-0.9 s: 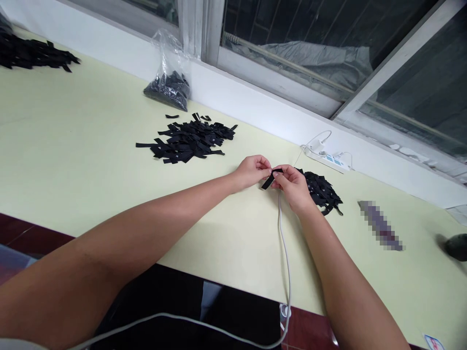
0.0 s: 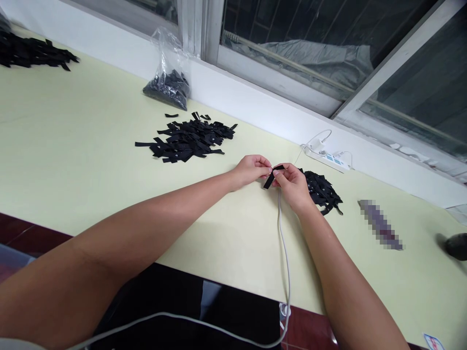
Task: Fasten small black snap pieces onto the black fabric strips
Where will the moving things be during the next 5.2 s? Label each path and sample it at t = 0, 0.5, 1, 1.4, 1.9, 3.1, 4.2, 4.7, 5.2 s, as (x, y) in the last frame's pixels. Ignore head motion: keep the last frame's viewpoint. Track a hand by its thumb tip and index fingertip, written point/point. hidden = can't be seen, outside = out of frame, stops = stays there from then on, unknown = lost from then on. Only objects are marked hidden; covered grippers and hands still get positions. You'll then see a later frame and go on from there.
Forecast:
black fabric strip: (272, 175) (272, 175) (275, 175) (293, 175) (293, 178) (277, 177) (274, 175) stops
right hand: (273, 170)/(274, 169) (273, 171)/(275, 169) (275, 172)/(277, 169) (290, 172)/(291, 170) (289, 174)/(290, 172) (275, 172)/(278, 170) stops

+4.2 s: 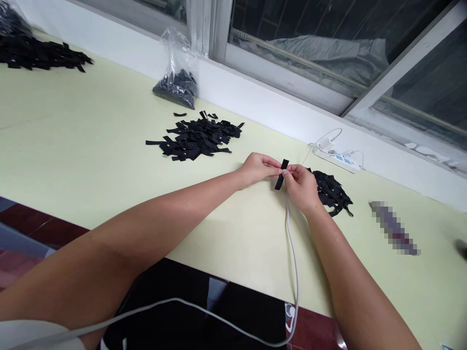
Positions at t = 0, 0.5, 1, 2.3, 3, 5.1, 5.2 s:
black fabric strip: (282, 174) (283, 174) (281, 172) (281, 173) (291, 165) hidden hidden
left hand: (285, 173)/(281, 168) (285, 173)/(281, 168) (280, 172)/(278, 168) (286, 168)/(285, 157) (278, 167)/(278, 158) (280, 176)/(281, 169) (280, 176)/(282, 170)
right hand: (282, 171)/(283, 172) (282, 170)/(284, 172) (283, 167)/(283, 171) (272, 178)/(275, 181) (281, 170)/(284, 170) unknown

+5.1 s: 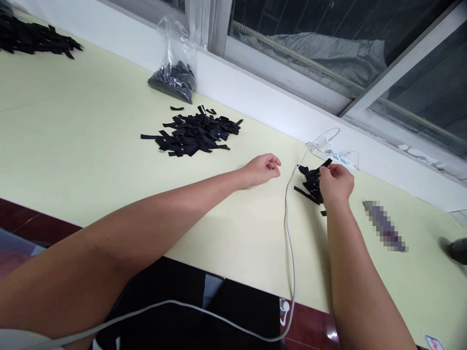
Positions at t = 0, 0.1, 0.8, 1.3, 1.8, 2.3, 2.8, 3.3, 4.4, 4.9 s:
black fabric strip: hidden hidden hidden hidden hidden (265, 168) (271, 168) (276, 173) (275, 172) (272, 172)
left hand: (278, 174)/(280, 167) (278, 174)/(280, 168) (277, 174)/(280, 169) (252, 161)/(259, 152) (267, 171)/(269, 161) (263, 166)/(262, 165) (268, 170)/(266, 173) (272, 173)/(271, 177) stops

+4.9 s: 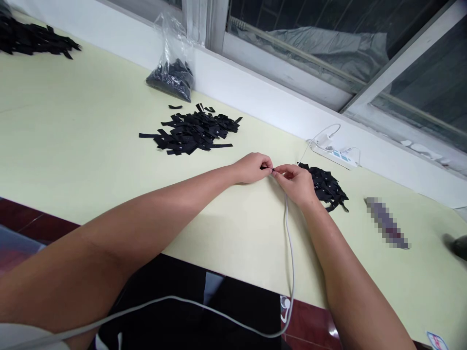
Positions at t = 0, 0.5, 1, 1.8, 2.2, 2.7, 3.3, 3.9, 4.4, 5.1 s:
right hand: (275, 174)/(274, 173) (277, 176)/(274, 174) (276, 177)/(273, 173) (277, 174)/(272, 174) (276, 174)/(272, 176) (285, 168)/(284, 168) (281, 171)/(283, 171) (282, 174)/(282, 173) (280, 174)/(280, 176) (288, 172)/(285, 171)

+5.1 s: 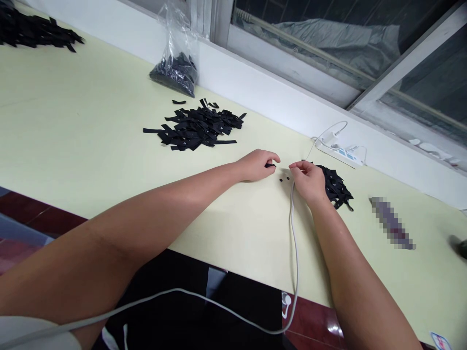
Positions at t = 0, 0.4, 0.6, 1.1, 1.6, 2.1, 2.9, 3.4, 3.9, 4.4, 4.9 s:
left hand: (273, 170)/(280, 164) (265, 157)/(269, 153) (263, 155)/(265, 156) (264, 156)/(264, 157) (268, 164)/(268, 164) (269, 162)/(269, 164) (264, 158)/(270, 161) (268, 163)/(268, 164) (267, 164)/(268, 166) (269, 164)/(271, 166) (269, 165)/(272, 167)
right hand: (293, 170)/(290, 169) (294, 172)/(290, 172) (291, 174)/(287, 173) (289, 176)/(284, 175) (284, 180)/(281, 181) (286, 179)/(285, 180) (288, 181)/(290, 186) (282, 180)/(284, 185) (286, 173)/(288, 176) (282, 176)/(280, 172) (282, 173)/(280, 172)

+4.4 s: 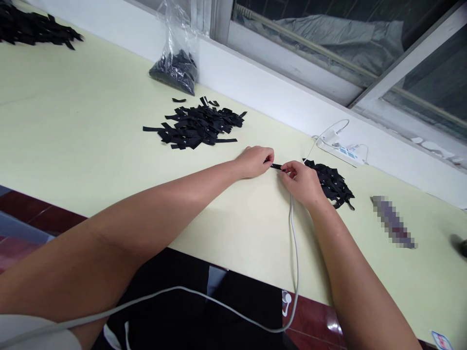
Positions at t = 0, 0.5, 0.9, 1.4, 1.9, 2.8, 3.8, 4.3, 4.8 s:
black fabric strip: (275, 166) (275, 166) (275, 169) (275, 169) (277, 169) (283, 167) stops
left hand: (270, 162)/(272, 164) (269, 164)/(273, 165) (271, 167)/(275, 167) (273, 169)/(276, 168) (273, 169)/(277, 169) (275, 171)/(280, 170) (278, 157)/(280, 161) stops
right hand: (283, 174)/(281, 171) (283, 172)/(280, 170) (281, 172)/(278, 170) (281, 173)/(278, 172) (282, 173)/(281, 172) (284, 170)/(283, 166) (302, 170)/(299, 170) (292, 178)/(291, 180) (291, 177)/(290, 178)

